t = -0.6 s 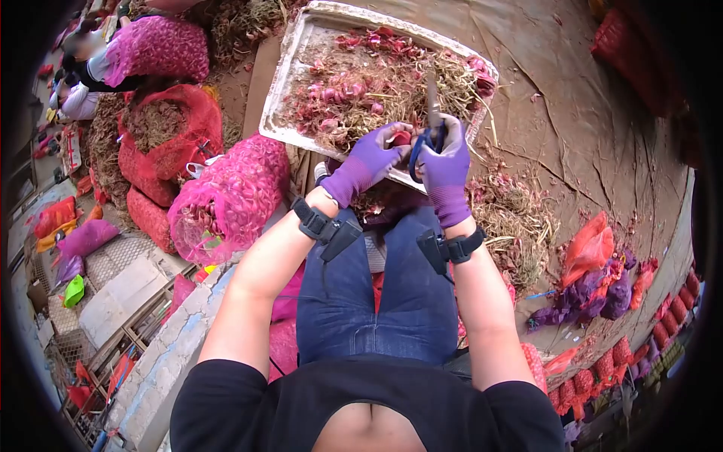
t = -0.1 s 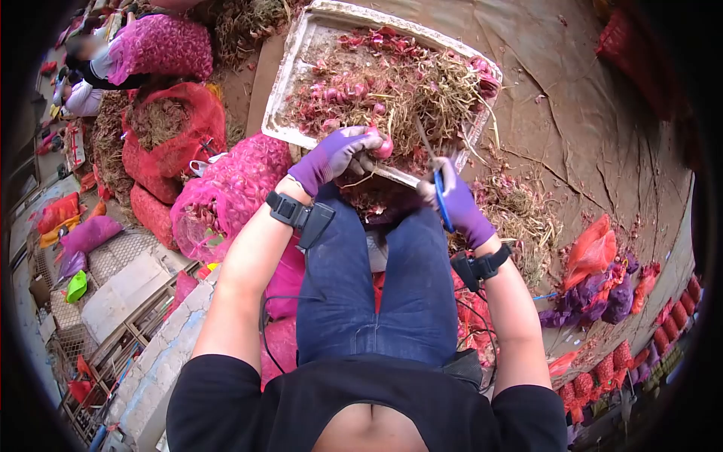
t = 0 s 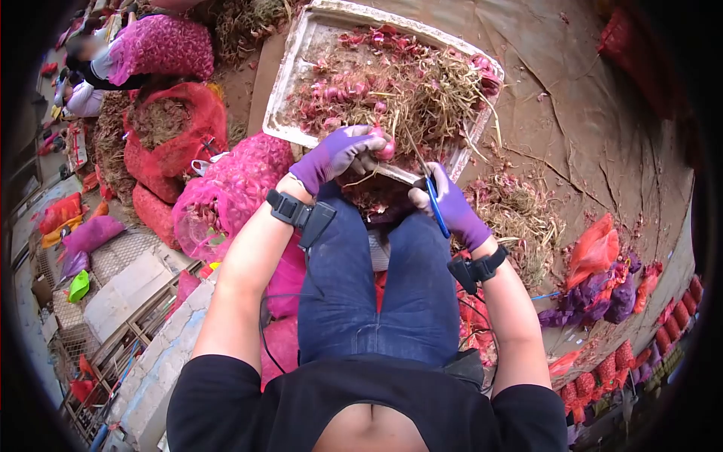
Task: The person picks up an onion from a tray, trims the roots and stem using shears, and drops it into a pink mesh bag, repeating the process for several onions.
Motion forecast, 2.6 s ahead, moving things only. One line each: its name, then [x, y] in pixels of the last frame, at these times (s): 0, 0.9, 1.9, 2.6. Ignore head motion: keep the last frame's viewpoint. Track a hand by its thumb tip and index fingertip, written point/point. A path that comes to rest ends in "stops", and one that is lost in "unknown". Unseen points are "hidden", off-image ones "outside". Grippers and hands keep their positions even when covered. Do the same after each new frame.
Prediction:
blue-handled shears: [428, 179] [448, 146] [441, 156] [441, 159]
small red onion: [383, 148] [419, 154] [418, 171] [414, 170]
left hand: [383, 141]/[386, 145] [402, 159]/[413, 132] [412, 169]/[426, 154] [414, 177]/[420, 156]
right hand: [407, 195]/[423, 174] [424, 160]/[438, 138] [427, 177]/[423, 162] [419, 177]/[422, 162]

